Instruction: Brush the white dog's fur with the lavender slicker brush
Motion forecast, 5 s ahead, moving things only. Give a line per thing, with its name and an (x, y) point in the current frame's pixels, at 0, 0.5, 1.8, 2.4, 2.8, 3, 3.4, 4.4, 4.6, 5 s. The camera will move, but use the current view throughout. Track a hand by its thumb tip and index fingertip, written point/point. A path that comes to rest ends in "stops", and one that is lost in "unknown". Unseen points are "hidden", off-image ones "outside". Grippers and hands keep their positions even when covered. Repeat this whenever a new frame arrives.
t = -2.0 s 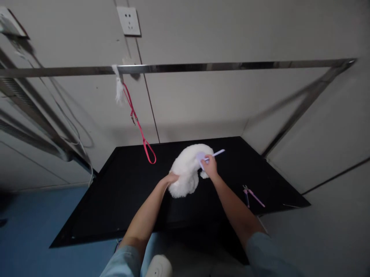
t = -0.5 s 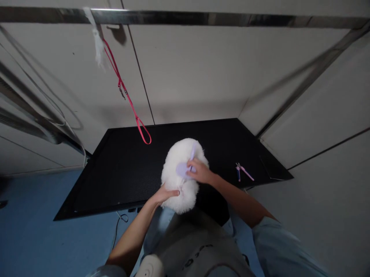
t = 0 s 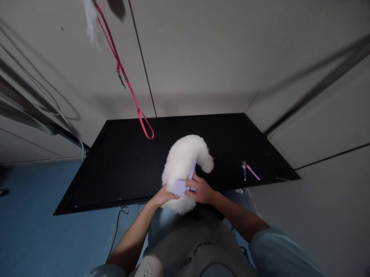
lavender slicker brush: (184, 184) (185, 191) (196, 179) (191, 176) (181, 190) (191, 174) (195, 172) (181, 181) (176, 190) (187, 166)
fluffy white dog: (182, 166) (182, 168) (183, 165) (178, 169) (179, 171) (179, 171) (178, 167) (174, 173) stops
left hand: (180, 196)/(182, 184) (185, 200)/(184, 188) (190, 201)/(192, 192) (172, 207)/(175, 206) (167, 207)/(170, 213) (170, 207)/(172, 209) (178, 202)/(183, 197) (161, 207)/(165, 204) (162, 208)/(167, 205) (163, 211)/(169, 209)
right hand: (192, 177)/(192, 174) (194, 185)/(194, 182) (198, 177)/(200, 174) (192, 182)/(193, 179) (187, 186)/(186, 182) (189, 181)/(189, 178) (195, 178)/(196, 175) (183, 184)/(185, 181) (183, 185)/(183, 182) (184, 179)/(184, 177)

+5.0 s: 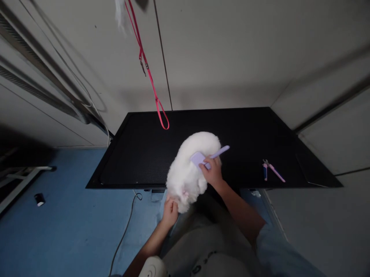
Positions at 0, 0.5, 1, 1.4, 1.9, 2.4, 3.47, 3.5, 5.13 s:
lavender slicker brush: (202, 158) (189, 166) (185, 179) (202, 150) (190, 163) (188, 178) (191, 172) (194, 166) (212, 155)
left hand: (176, 200)/(181, 199) (177, 202)/(182, 203) (182, 206)/(187, 207) (185, 207)/(189, 208) (185, 207)/(189, 207) (182, 207)/(186, 208) (179, 206)/(184, 207) (179, 206)/(184, 207) (179, 187)/(184, 187)
right hand: (198, 171)/(198, 169) (193, 173)/(192, 171) (192, 171)/(192, 169) (196, 165)/(196, 163) (191, 173)/(190, 171) (194, 176)/(193, 173) (194, 178)/(193, 177) (194, 177)/(194, 176) (206, 168)/(205, 165)

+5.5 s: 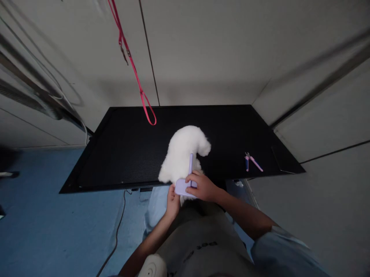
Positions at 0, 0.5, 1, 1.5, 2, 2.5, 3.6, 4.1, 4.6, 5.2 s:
lavender slicker brush: (184, 184) (181, 174) (182, 156) (182, 154) (188, 161) (208, 184) (194, 181) (198, 182) (200, 181) (190, 174)
fluffy white dog: (183, 158) (185, 158) (185, 163) (186, 164) (187, 165) (186, 163) (189, 161) (189, 162) (191, 161) (195, 163)
left hand: (178, 187)/(179, 183) (189, 194)/(189, 188) (196, 196)/(199, 189) (199, 194)/(200, 188) (198, 197)/(199, 191) (185, 179)/(188, 180) (200, 198)/(204, 193) (200, 197)/(203, 196) (202, 198)/(200, 190) (203, 198)/(207, 190)
right hand: (193, 176)/(192, 172) (186, 170)/(184, 166) (185, 166)/(183, 164) (185, 167)/(184, 166) (191, 168)/(188, 166) (211, 188)/(210, 185) (198, 178)/(196, 175) (203, 179)/(202, 176) (205, 178)/(204, 176) (197, 176)/(195, 174)

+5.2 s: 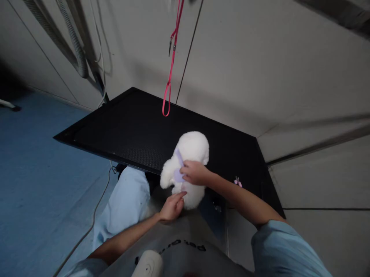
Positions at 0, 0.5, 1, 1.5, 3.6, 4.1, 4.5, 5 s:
lavender slicker brush: (179, 172) (182, 175) (203, 159) (209, 167) (201, 167) (200, 176) (188, 180) (199, 167)
left hand: (181, 200)/(187, 194) (178, 198)/(184, 195) (172, 193)/(175, 190) (179, 184)/(178, 181) unknown
right hand: (184, 175)/(183, 173) (188, 172)/(187, 170) (198, 167)/(198, 165) (204, 176)/(204, 174) (201, 172)/(203, 171) (199, 178)/(202, 176) (193, 179)/(195, 176) (194, 179)/(194, 176)

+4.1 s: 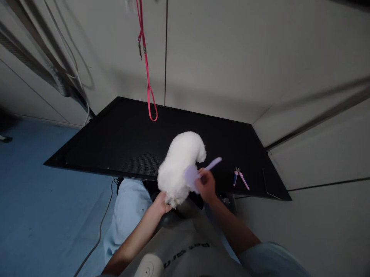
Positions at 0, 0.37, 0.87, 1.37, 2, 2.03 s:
lavender slicker brush: (196, 175) (184, 181) (192, 166) (176, 187) (182, 188) (182, 184)
right hand: (196, 176)/(198, 174) (189, 179)/(191, 176) (189, 179)/(188, 177) (182, 182)/(181, 178) (187, 182)/(186, 179) (189, 180)/(187, 177)

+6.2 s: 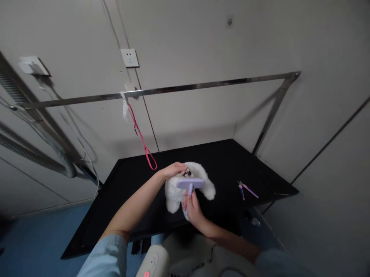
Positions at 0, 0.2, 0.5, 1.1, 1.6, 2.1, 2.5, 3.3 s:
lavender slicker brush: (190, 186) (179, 212) (185, 198) (189, 205) (190, 210) (180, 225) (185, 219) (189, 219)
fluffy white dog: (185, 185) (185, 185) (185, 185) (189, 190) (191, 188) stops
right hand: (188, 200)/(184, 203) (180, 211)/(179, 220) (184, 202)/(181, 208) (188, 210)/(186, 217) (189, 214)/(188, 222) (185, 218)/(184, 227) (188, 217)/(186, 225) (188, 212)/(189, 222)

